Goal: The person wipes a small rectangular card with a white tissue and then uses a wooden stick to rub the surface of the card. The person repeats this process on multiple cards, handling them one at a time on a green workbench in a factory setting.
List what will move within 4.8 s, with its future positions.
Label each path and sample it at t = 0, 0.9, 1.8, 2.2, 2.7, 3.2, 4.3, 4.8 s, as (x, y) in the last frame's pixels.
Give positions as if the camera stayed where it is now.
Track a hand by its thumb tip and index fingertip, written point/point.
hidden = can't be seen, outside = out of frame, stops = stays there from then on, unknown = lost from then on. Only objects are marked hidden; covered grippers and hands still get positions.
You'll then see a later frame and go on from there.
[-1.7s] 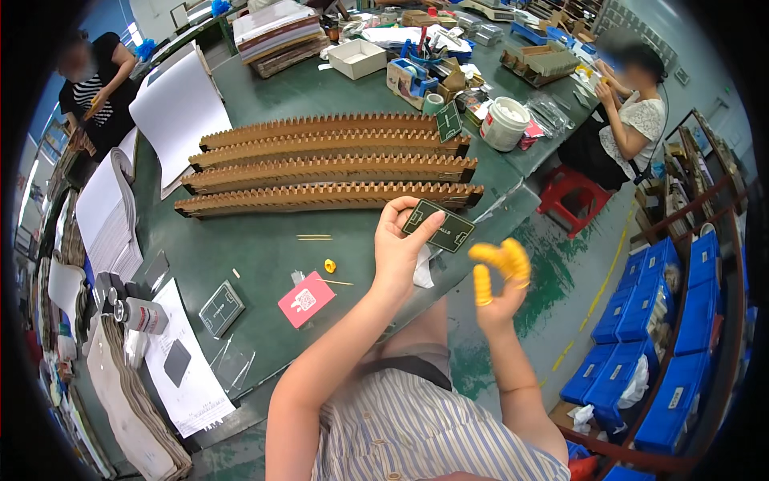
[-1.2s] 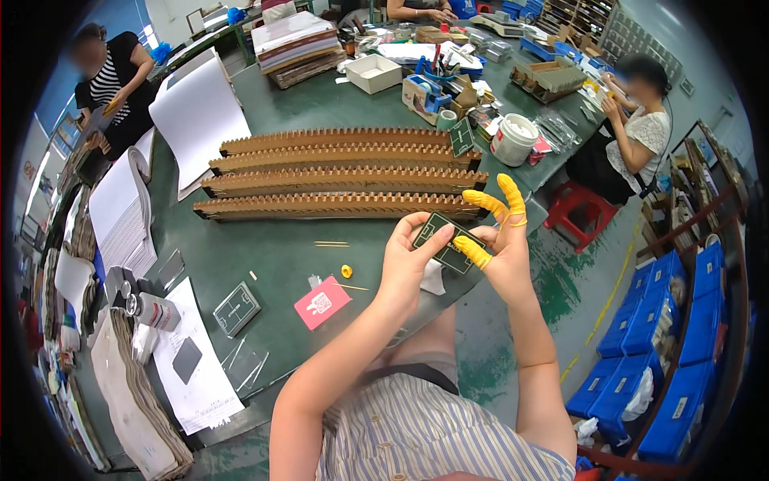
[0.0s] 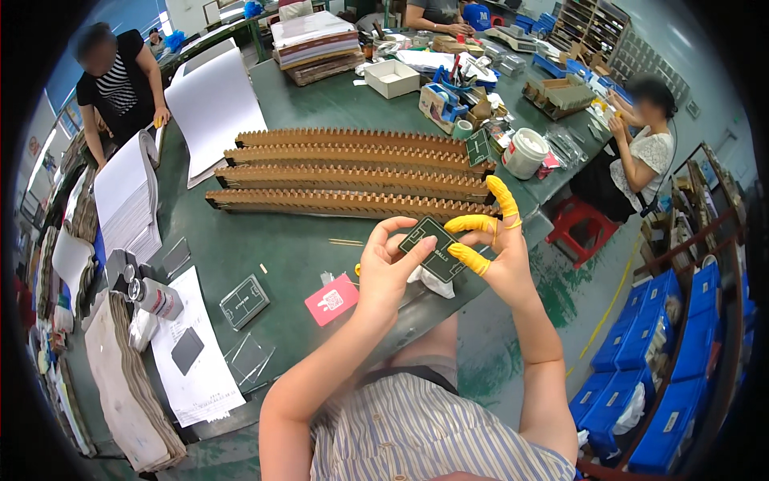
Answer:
green soccer-field card: (437, 249) (424, 234) (479, 145) (480, 142) (468, 142) stops
green soccer-field card: (244, 302) (244, 302) (244, 302) (244, 302) (244, 303) (289, 333) (339, 326) (333, 345)
clear plastic film: hidden hidden hidden hidden hidden (287, 331) (259, 351) (244, 357)
left hand: (431, 242)/(414, 222) (417, 223)/(405, 212) (335, 319)/(322, 295) (315, 338)/(292, 312) (244, 314)/(227, 300) (286, 345)/(275, 332) (245, 369)/(228, 352) (324, 377)/(298, 346)
right hand: (455, 252)/(487, 184) (409, 319)/(410, 300) (474, 127)/(489, 121) (471, 133)/(488, 124) (458, 162)/(471, 139) (307, 313)/(317, 259) (331, 300)/(341, 262) (327, 320)/(336, 277)

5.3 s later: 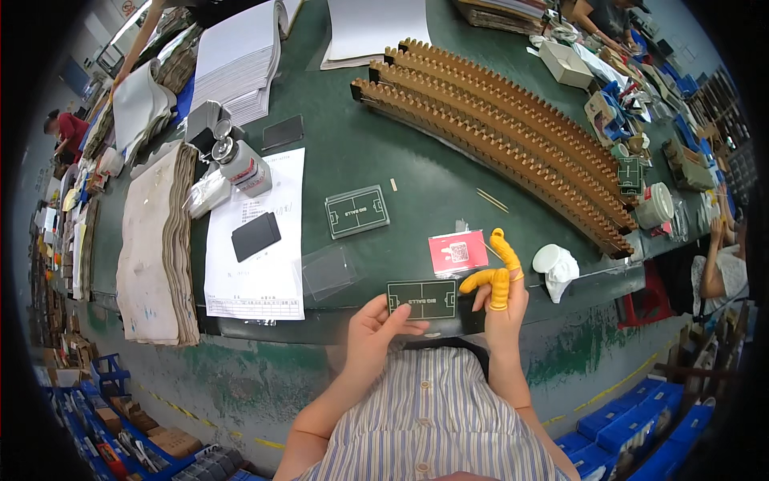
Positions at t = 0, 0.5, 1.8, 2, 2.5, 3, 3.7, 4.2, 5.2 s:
green soccer-field card: (422, 299) (409, 318) (409, 317) (415, 320) (414, 329) (422, 322) (424, 320) (431, 321) (432, 322)
left hand: (406, 308)/(413, 298) (400, 312)/(401, 304) (412, 312)/(417, 297) (415, 317)/(424, 303) (413, 318)/(425, 308) (412, 321)/(426, 308) (406, 328)/(429, 306) (419, 329)/(428, 311) (415, 330)/(426, 311)
right hand: (498, 269)/(494, 243) (481, 265)/(488, 236) (452, 277)/(458, 254) (453, 276)/(459, 254) (473, 272)/(482, 248) (463, 331)/(469, 316) (447, 339)/(473, 316) (445, 341)/(451, 330) (440, 344)/(438, 335)

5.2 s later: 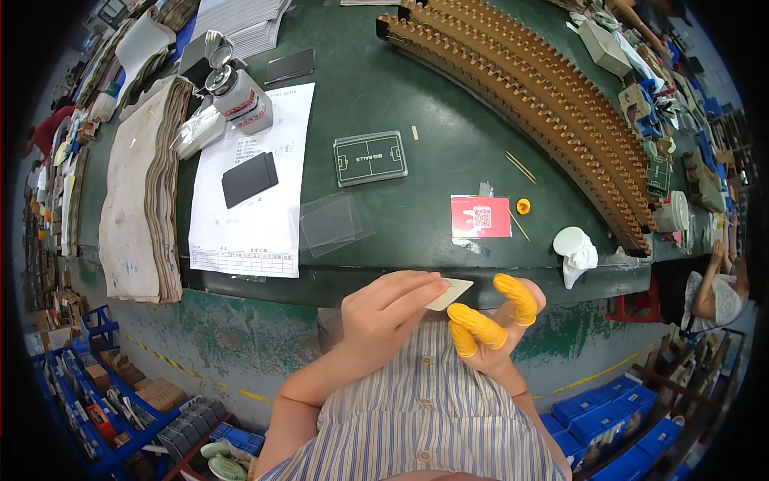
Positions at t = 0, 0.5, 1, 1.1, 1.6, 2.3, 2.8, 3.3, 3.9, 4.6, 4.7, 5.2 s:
green soccer-field card: (445, 293) (444, 293) (442, 292) (436, 286) (401, 295) (409, 295) (414, 296) (414, 300) (413, 302) (409, 295) stops
left hand: (425, 301)/(442, 282) (424, 300)/(441, 281) (425, 298)/(436, 280) (425, 298)/(426, 280) (402, 288)/(403, 270) (409, 302)/(407, 290) (403, 304)/(408, 294) (404, 310)/(409, 300) (403, 310)/(407, 301) (403, 302)/(401, 295) stops
right hand: (449, 318)/(452, 310) (448, 318)/(448, 308) (454, 310)/(459, 295) (471, 287)/(483, 265) (472, 241)/(482, 217) (479, 245)/(491, 220) (452, 314)/(456, 301) (448, 319)/(451, 306) (446, 325)/(450, 306) (437, 321)/(440, 301) stops

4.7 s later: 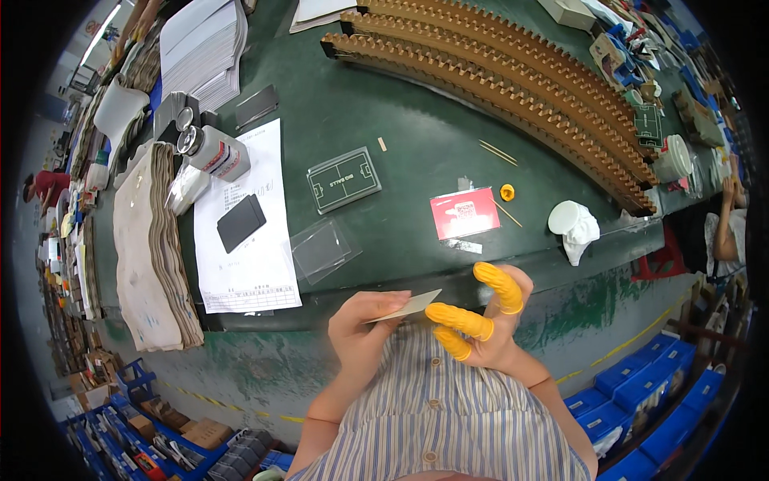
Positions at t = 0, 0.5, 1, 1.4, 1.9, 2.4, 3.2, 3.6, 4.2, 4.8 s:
right hand: (433, 327)/(431, 309) (431, 326)/(428, 306) (430, 324)/(426, 306) (441, 313)/(440, 290) (455, 245)/(465, 216) (458, 242)/(468, 216) (446, 309)/(444, 297) (445, 306)/(442, 295) (446, 303)/(443, 290) (440, 314)/(438, 299)

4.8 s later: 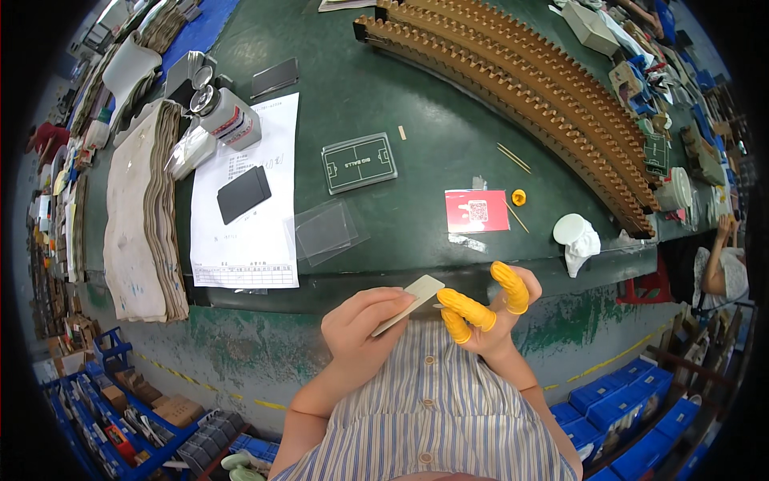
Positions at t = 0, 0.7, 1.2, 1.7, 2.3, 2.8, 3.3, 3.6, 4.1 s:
green soccer-field card: (407, 304) (406, 304) (403, 302) (395, 303) (395, 303) (395, 305) (393, 306) (397, 297) (401, 272)
left hand: (406, 310)/(405, 301) (404, 310)/(404, 298) (403, 307)/(401, 300) (399, 307)/(389, 303) (401, 305)/(387, 301) (398, 307)/(387, 303) (397, 310)/(384, 305) (399, 300)/(383, 297) (406, 275)/(394, 271)
right hand: (441, 309)/(442, 294) (444, 302)/(444, 288) (443, 301)/(444, 284) (429, 327)/(430, 300) (422, 325)/(420, 301) (421, 326)/(419, 303) (424, 327)/(422, 304) (444, 322)/(448, 296) (474, 291)/(492, 254)

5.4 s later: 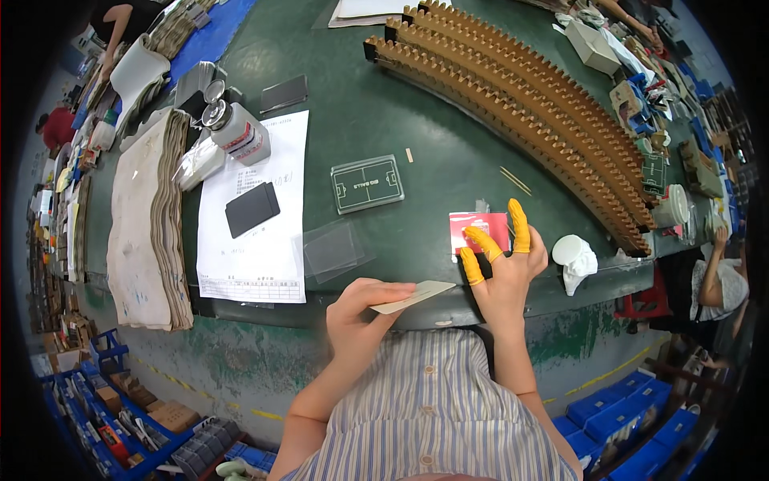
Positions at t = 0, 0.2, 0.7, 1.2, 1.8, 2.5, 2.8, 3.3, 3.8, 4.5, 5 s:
green soccer-field card: (412, 297) (411, 297) (409, 302) (414, 315) stops
left hand: (404, 303)/(404, 296) (404, 304)/(403, 297) (407, 311)/(405, 298) (410, 323)/(416, 315) (408, 326)/(419, 315) (409, 321)/(412, 317) (409, 319)/(408, 321) (407, 318)/(407, 321) (403, 332)/(414, 320) (398, 333)/(414, 319) (404, 330)/(414, 317)
right hand: (468, 256)/(478, 235) (469, 255)/(480, 236) (481, 259)/(493, 237) (457, 341)/(456, 334) (454, 333)/(452, 326) (449, 337)/(445, 328) (440, 339)/(434, 331) (441, 337)/(439, 326) (451, 338)/(483, 311) (444, 339)/(487, 311) (441, 336)/(483, 305)

